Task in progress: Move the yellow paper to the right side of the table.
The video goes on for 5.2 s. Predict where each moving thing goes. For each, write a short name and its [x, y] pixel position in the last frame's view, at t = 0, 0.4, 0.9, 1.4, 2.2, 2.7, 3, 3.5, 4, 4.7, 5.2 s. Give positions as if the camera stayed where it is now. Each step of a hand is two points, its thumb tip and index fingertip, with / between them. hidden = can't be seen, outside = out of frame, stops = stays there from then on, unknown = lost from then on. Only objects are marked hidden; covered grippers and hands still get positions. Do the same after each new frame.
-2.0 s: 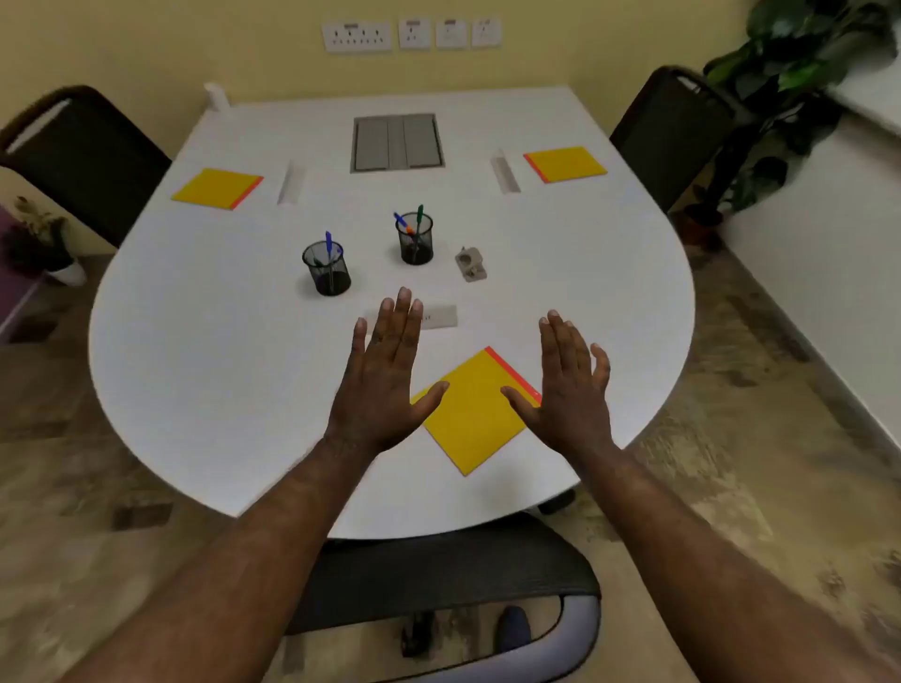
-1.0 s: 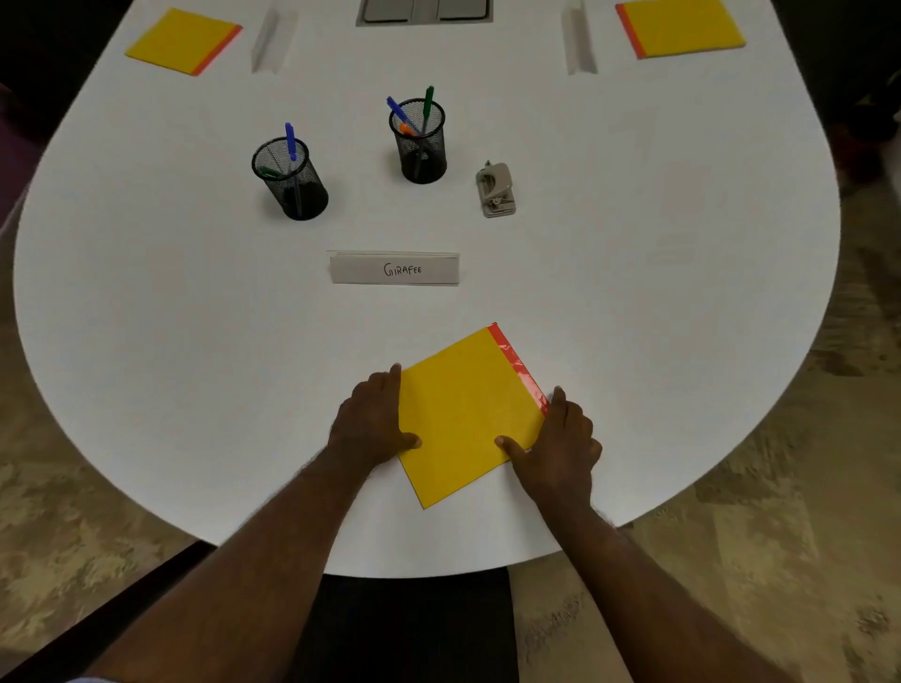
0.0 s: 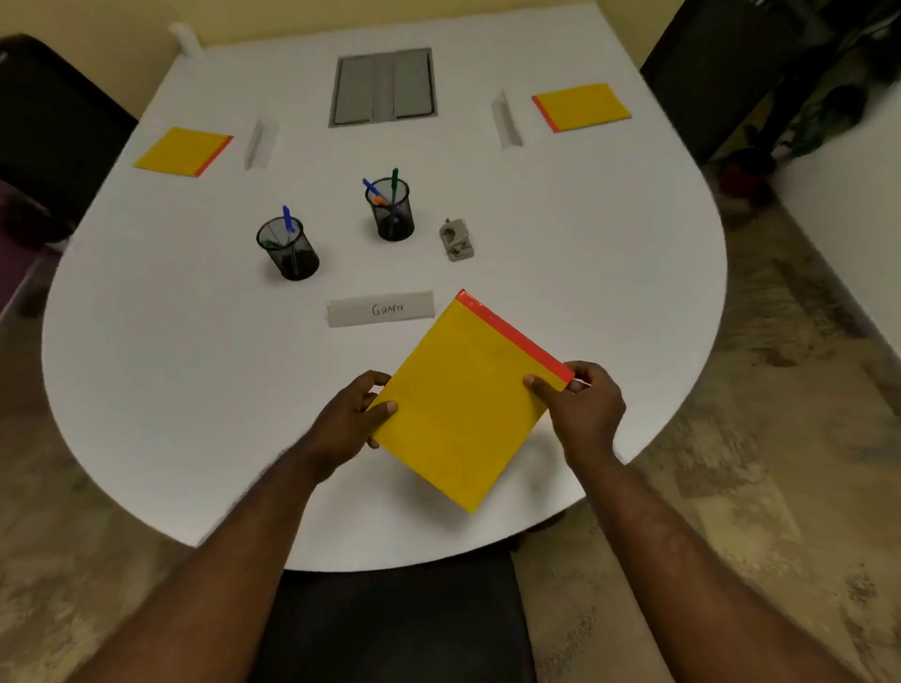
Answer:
yellow notepad with red strip: [467, 400] [576, 370] [889, 382] outside outside outside outside outside outside outside outside
left hand: [392, 402]/[397, 389] [471, 400]/[471, 374] [767, 402]/[777, 373] outside outside outside outside outside outside outside outside
right hand: [526, 375]/[559, 367] [668, 400]/[666, 407] outside outside outside outside outside outside outside outside outside

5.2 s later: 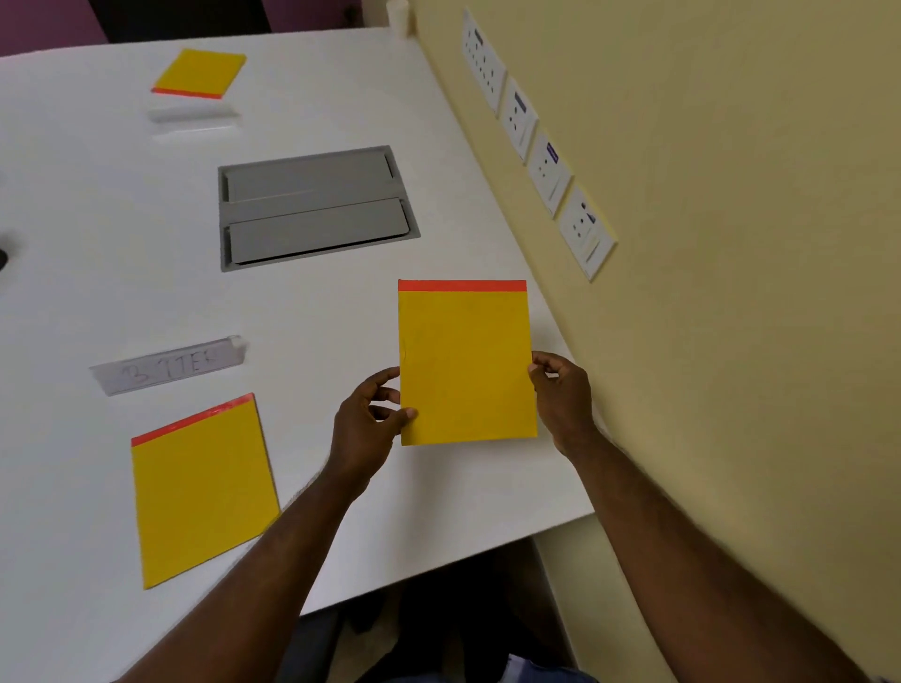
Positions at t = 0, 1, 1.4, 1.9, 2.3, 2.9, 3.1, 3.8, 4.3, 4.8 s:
yellow notepad with red strip: [466, 362] [501, 337] [506, 337] [522, 325] stops
yellow notepad with red strip: [204, 487] [204, 487] [204, 487] [204, 487] [204, 487] [204, 487] [215, 478] [229, 456] [379, 365] [482, 332]
left hand: [411, 411]/[399, 369] [479, 360]/[465, 331] [489, 355]/[468, 334] [432, 360]/[405, 339] [264, 440]/[236, 420] [189, 507]/[137, 503] [180, 497]/[134, 502] [154, 478]/[153, 465] [322, 370]/[318, 350] [442, 342]/[431, 326]
right hand: [533, 368]/[530, 356] [510, 341]/[547, 317] [512, 342]/[546, 319] [467, 361]/[494, 329] [351, 413]/[373, 374] [249, 491]/[270, 438] [245, 493]/[267, 440] [275, 452]/[280, 423] [418, 360]/[429, 337] [509, 329]/[533, 305]

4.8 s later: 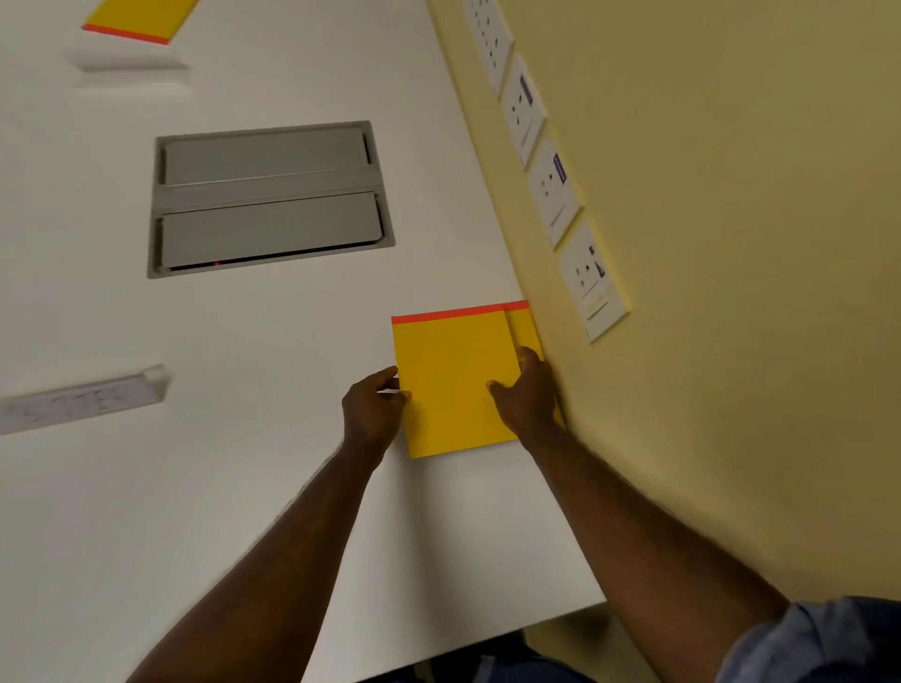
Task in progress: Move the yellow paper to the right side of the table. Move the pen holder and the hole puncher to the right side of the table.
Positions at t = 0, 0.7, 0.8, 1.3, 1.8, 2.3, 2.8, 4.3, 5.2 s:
yellow notepad with red strip: [456, 382] [489, 372] [490, 372] [497, 374] [497, 374] hidden hidden hidden hidden
left hand: [404, 396]/[394, 372] [445, 395]/[448, 368] [451, 394]/[450, 370] [388, 419]/[365, 377] [102, 615]/[38, 550] outside unknown
right hand: [488, 384]/[521, 351] [497, 387]/[525, 355] [496, 388]/[523, 355] [436, 399]/[452, 359] [192, 534]/[175, 466] outside unknown

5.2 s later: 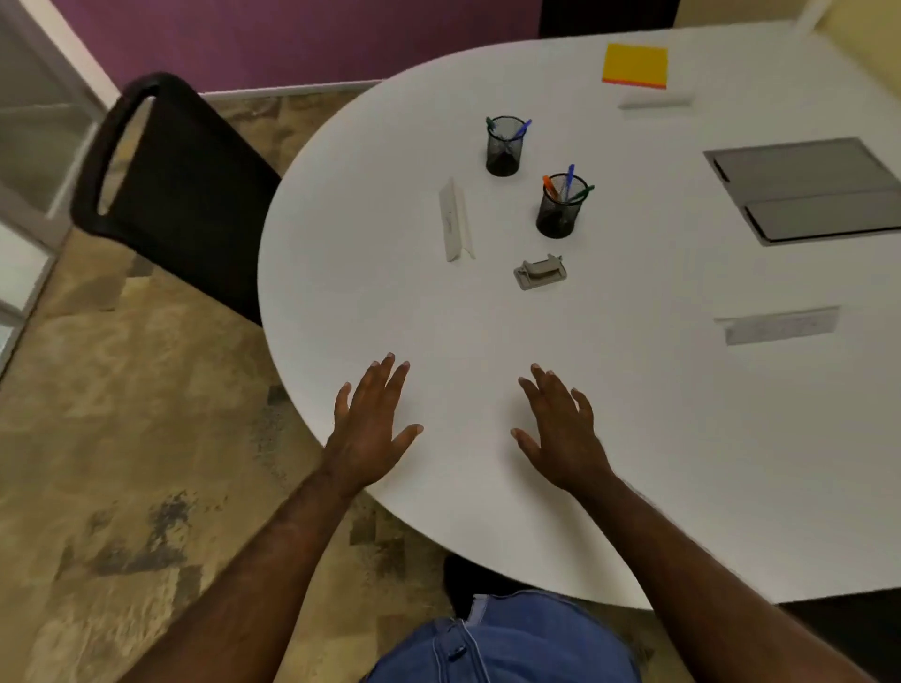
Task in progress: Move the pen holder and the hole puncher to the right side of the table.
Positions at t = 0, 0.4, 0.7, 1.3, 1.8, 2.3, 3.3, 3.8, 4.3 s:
grey hole puncher: [541, 272] [541, 272] [541, 272] [538, 271] [522, 274] [464, 280] [425, 273] [432, 280] [471, 326]
black mesh pen holder with orange, blue and green pens: [562, 206] [562, 206] [562, 206] [562, 206] [562, 206] [562, 206] [562, 204] [568, 234] [605, 333]
left hand: [416, 420]/[399, 361] [454, 353]/[449, 303] [457, 332]/[454, 287] [447, 332]/[446, 290] [449, 309]/[441, 278] [461, 267]/[471, 261] [419, 257]/[428, 253] [429, 265]/[437, 261] [473, 316]/[480, 313]
right hand: [517, 428]/[526, 378] [536, 371]/[553, 331] [531, 339]/[554, 307] [541, 266]/[556, 268] [527, 269]/[538, 262] [471, 269]/[470, 253] [536, 206]/[574, 198] [541, 236]/[583, 225] [567, 344]/[625, 319]

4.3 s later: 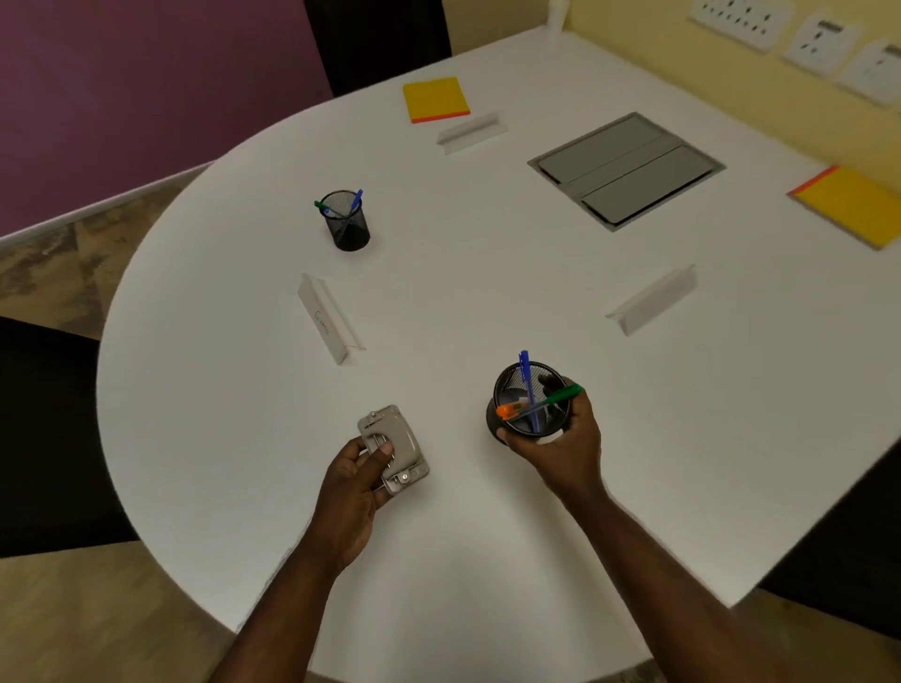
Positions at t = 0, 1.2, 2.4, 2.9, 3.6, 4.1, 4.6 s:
grey hole puncher: [393, 449] outside outside outside outside outside outside
black mesh pen holder with orange, blue and green pens: [529, 403] outside outside outside outside outside outside
left hand: [390, 448]/[396, 437] outside outside outside outside outside outside/[891, 212]
right hand: [500, 436]/[542, 385] outside outside outside outside outside outside

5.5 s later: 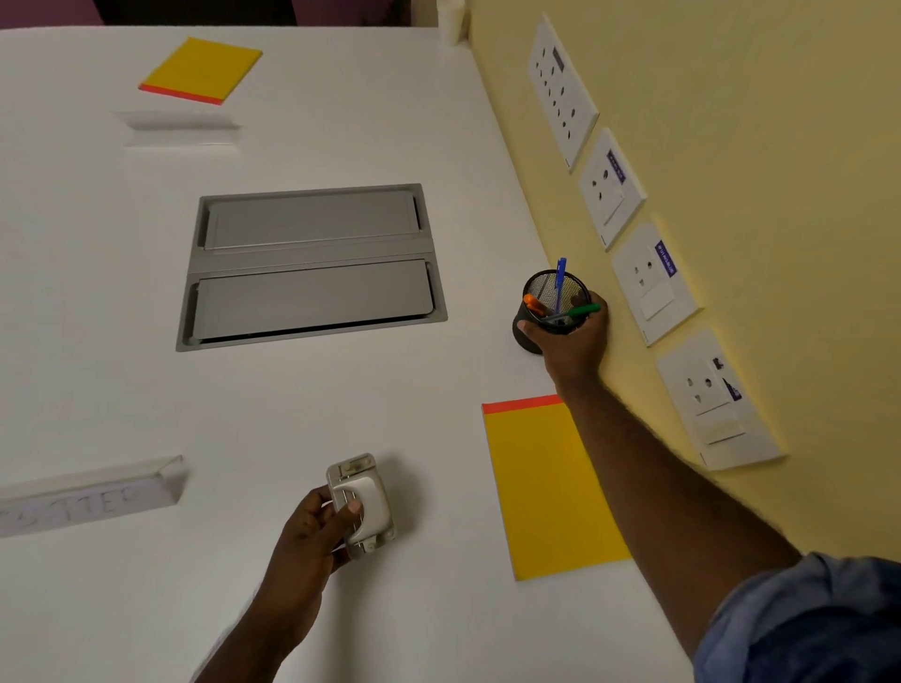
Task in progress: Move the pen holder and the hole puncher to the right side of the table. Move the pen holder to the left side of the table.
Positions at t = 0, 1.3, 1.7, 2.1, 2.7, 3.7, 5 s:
grey hole puncher: [362, 504] [446, 463] [549, 378] [555, 373] [570, 394] hidden hidden
left hand: [354, 503]/[361, 490] [402, 499]/[383, 464] [415, 560]/[368, 457] [413, 559]/[367, 456] [385, 574]/[337, 490] unknown
right hand: [520, 324]/[575, 296] [455, 450]/[452, 442] [552, 378]/[552, 374] [557, 370]/[554, 372] [470, 471]/[483, 450] unknown

